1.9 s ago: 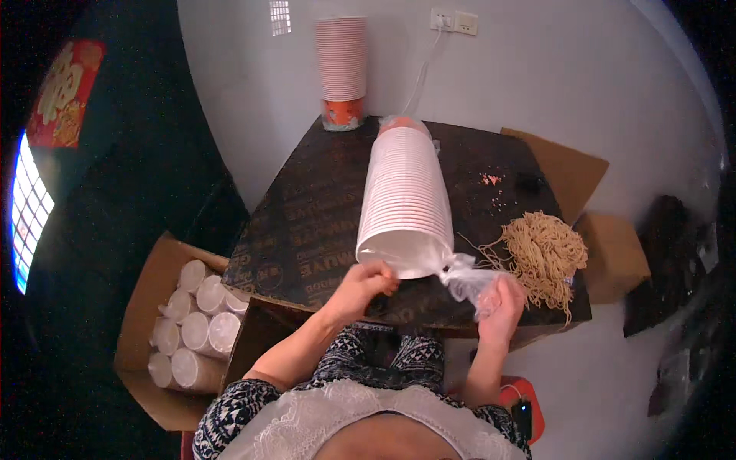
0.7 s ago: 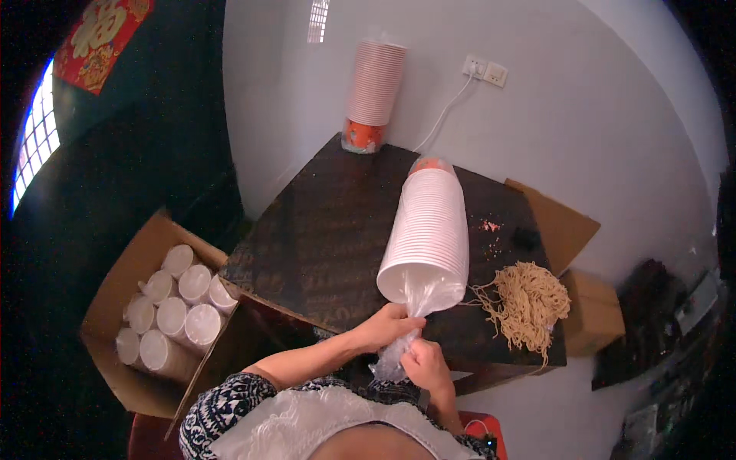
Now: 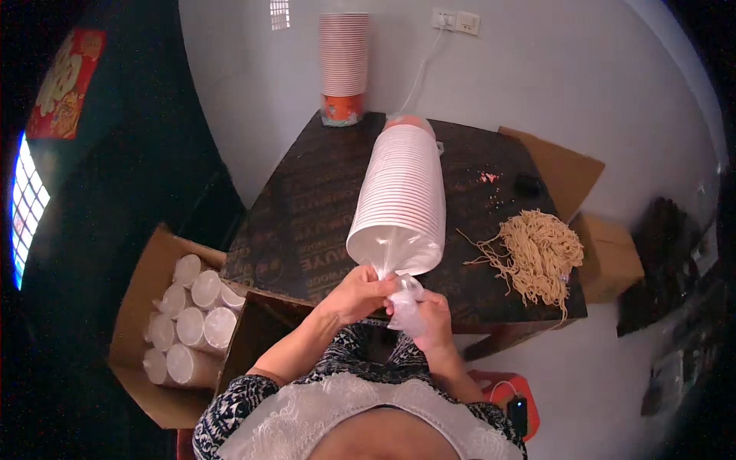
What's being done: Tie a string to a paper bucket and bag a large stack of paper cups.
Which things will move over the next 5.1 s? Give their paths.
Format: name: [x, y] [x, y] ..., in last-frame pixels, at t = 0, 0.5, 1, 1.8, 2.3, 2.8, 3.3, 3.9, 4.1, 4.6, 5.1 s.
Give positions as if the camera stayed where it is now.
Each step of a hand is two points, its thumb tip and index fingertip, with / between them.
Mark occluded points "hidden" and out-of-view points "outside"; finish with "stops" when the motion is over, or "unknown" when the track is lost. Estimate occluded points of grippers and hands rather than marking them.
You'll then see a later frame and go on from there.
clear plastic sleeve bag: [397, 270] [420, 284] [373, 287] [367, 284] [369, 290] [368, 297] [366, 302] [379, 292] [371, 292] [368, 281] [343, 296]
left hand: [398, 279]/[397, 280] [371, 273]/[375, 283] [370, 272]/[367, 274] [359, 286]/[370, 284] [359, 294]/[365, 302] [359, 323]/[361, 319] [287, 289]/[291, 281] [361, 308]/[363, 315] [343, 291]/[348, 301] [352, 306]/[356, 306] [291, 271]/[298, 281]
right hand: [410, 305]/[393, 292] [454, 329]/[450, 323] [366, 393]/[368, 385] [373, 329]/[378, 329] [399, 305]/[381, 319] [379, 296]/[379, 302] [379, 308]/[385, 311] [379, 320]/[384, 306] [392, 316]/[393, 304] [368, 317]/[364, 309] [402, 303]/[392, 308]

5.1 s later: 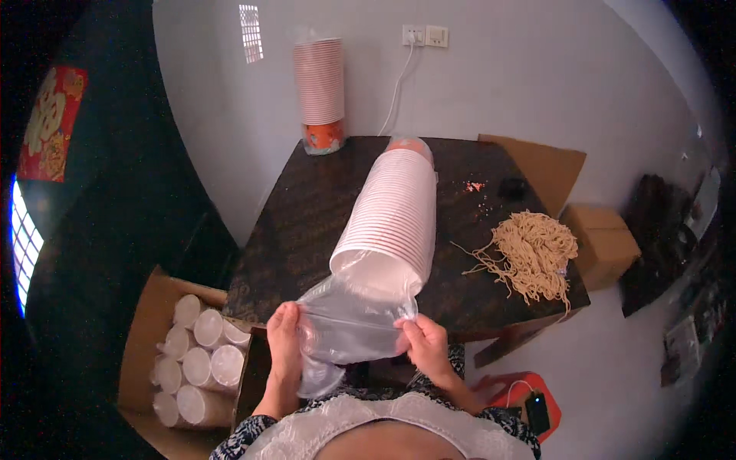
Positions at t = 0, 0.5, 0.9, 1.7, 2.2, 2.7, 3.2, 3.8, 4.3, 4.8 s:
stack of orange and white paper buckets: [388, 219] [388, 219] [388, 217] [393, 272] [323, 264] [319, 245] [383, 171] [385, 181] [398, 148] [401, 174]
clear plastic sleeve bag: [351, 322] [329, 314] [337, 303] [416, 290] [338, 265] [312, 252] [346, 224] [363, 251] [394, 220] [359, 308]
left hand: [296, 304]/[304, 312] [257, 306]/[259, 308] [272, 298]/[272, 292] [266, 226]/[267, 228] [205, 294]/[221, 294] [232, 317]/[236, 313] [295, 267]/[299, 270] [370, 358]/[365, 351] [337, 317]/[341, 321] [331, 282]/[346, 288]
right hand: [409, 322]/[400, 327] [456, 306]/[450, 303] [407, 270]/[429, 227] [478, 263]/[468, 253] [428, 202]/[424, 192] [409, 259]/[421, 220] [399, 235]/[405, 204] [379, 263]/[372, 250] [406, 263]/[397, 251] [366, 391]/[343, 369]

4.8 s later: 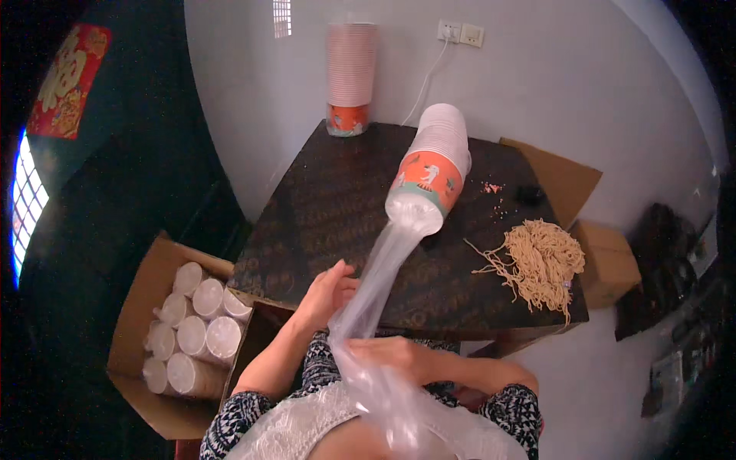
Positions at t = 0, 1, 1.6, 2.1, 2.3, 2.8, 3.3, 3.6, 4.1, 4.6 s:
stack of orange and white paper buckets: [431, 167] [428, 167] [423, 171] [427, 176] [423, 178] stops
clear plastic sleeve bag: [370, 293] [372, 305] [365, 302] [364, 287] [361, 301] [317, 264] [345, 272] [288, 259] [261, 257] [166, 306]
left hand: [343, 264]/[356, 273] [386, 279]/[388, 288] [363, 305]/[370, 320] [333, 262]/[347, 264] [351, 263]/[367, 267] [309, 290]/[316, 259] [329, 313]/[335, 275] [280, 293]/[275, 260] [307, 358]/[308, 335] [170, 302]/[168, 303]
right hand: [366, 377]/[347, 353] [419, 220]/[409, 201] [406, 231]/[409, 198] [405, 259]/[397, 253] [367, 337]/[347, 330] [425, 244]/[420, 223] [391, 282]/[376, 250] [351, 338]/[374, 258] [319, 368]/[312, 361] [381, 317]/[370, 310]

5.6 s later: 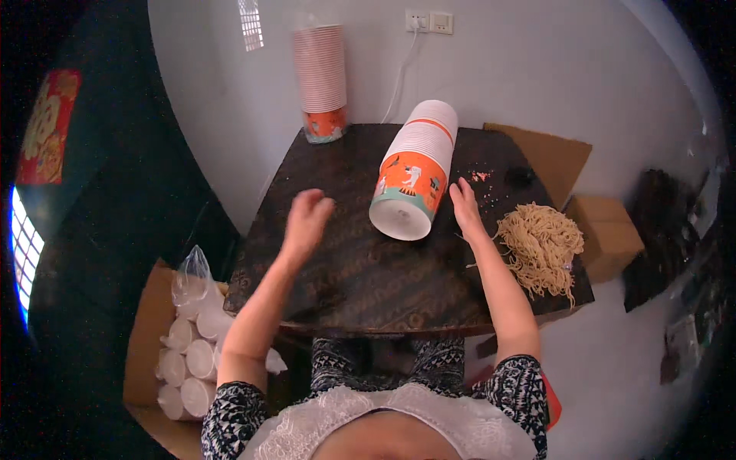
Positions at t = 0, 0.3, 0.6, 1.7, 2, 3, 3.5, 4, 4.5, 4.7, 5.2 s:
stack of orange and white paper buckets: [415, 169] [422, 168] [427, 168] [415, 171] [417, 170] [432, 157] [440, 157] [433, 156] [429, 152] [439, 153] [419, 163]
left hand: [326, 203]/[317, 192] [382, 205]/[367, 204] [368, 200]/[373, 201] [365, 184]/[367, 189] [366, 169]/[365, 174] [434, 116]/[421, 103] [430, 129]/[410, 116] [422, 120]/[404, 104] [407, 113]/[394, 111] [414, 116]/[398, 112] [341, 131]/[336, 140]
right hand: [452, 185]/[460, 179] [453, 174]/[459, 170] [447, 174]/[449, 168] [425, 197]/[432, 184] [415, 213]/[425, 184] [438, 221]/[457, 188] [439, 217]/[456, 183] [433, 221]/[447, 187] [430, 222]/[442, 187] [437, 224]/[450, 187] [466, 209]/[475, 184]

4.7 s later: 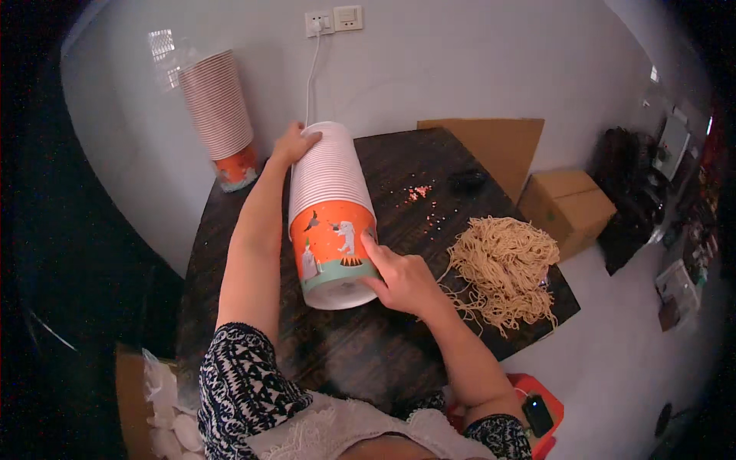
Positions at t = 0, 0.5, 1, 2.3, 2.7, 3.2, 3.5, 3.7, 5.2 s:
stack of orange and white paper buckets: [331, 212] [317, 227] [275, 277] [349, 203] [339, 203] [329, 203] stops
left hand: [320, 135]/[303, 134] [243, 178]/[245, 185] [197, 333]/[190, 301] [407, 275]/[398, 271] [214, 272]/[210, 263] [209, 259]/[208, 243] [210, 264]/[209, 252] [221, 277]/[220, 260] [408, 285]/[391, 286]
right hand: [364, 280]/[368, 232] [398, 249]/[403, 214] [409, 229]/[405, 223] [411, 227]/[408, 220] [401, 232]/[405, 212] [389, 248]/[402, 214] [387, 247]/[400, 214] [385, 249]/[396, 216] [396, 230]/[406, 222]

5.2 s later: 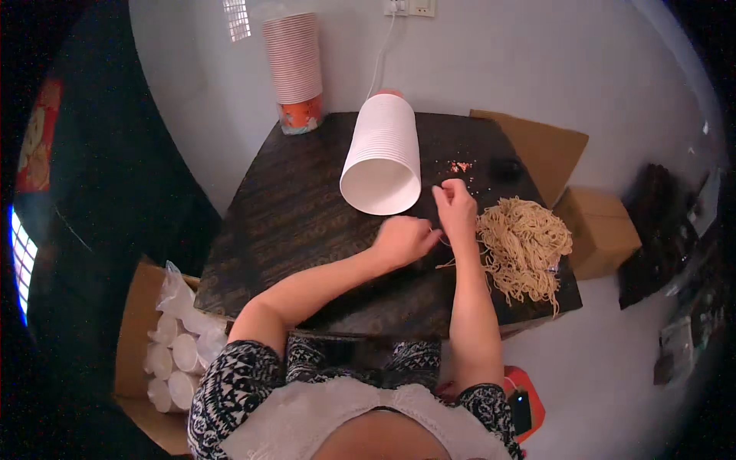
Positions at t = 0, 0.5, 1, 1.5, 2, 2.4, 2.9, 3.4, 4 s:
stack of orange and white paper buckets: [382, 153] [380, 153] [362, 156] stops
single orange paper bucket: hidden [379, 185] [373, 192] [337, 246] [322, 272] [336, 268] [329, 263] [346, 245] [345, 236]
beige string: hidden hidden hidden [450, 249] [453, 248] [443, 242] [413, 257] [405, 268] [405, 256]
left hand: [435, 239]/[419, 237] [346, 186]/[337, 188] [336, 194]/[330, 198] [292, 256]/[290, 244] [274, 245]/[274, 241] [285, 234]/[283, 236] [327, 310]/[333, 294] [313, 232]/[319, 232] [331, 241]/[333, 238]
right hand: [435, 188]/[445, 185] [415, 188]/[424, 189] [410, 200]/[415, 197] [458, 241]/[458, 241] [460, 250]/[459, 246] [442, 236]/[442, 229] [418, 233]/[414, 234] [391, 228]/[380, 217] [375, 241]/[374, 229]

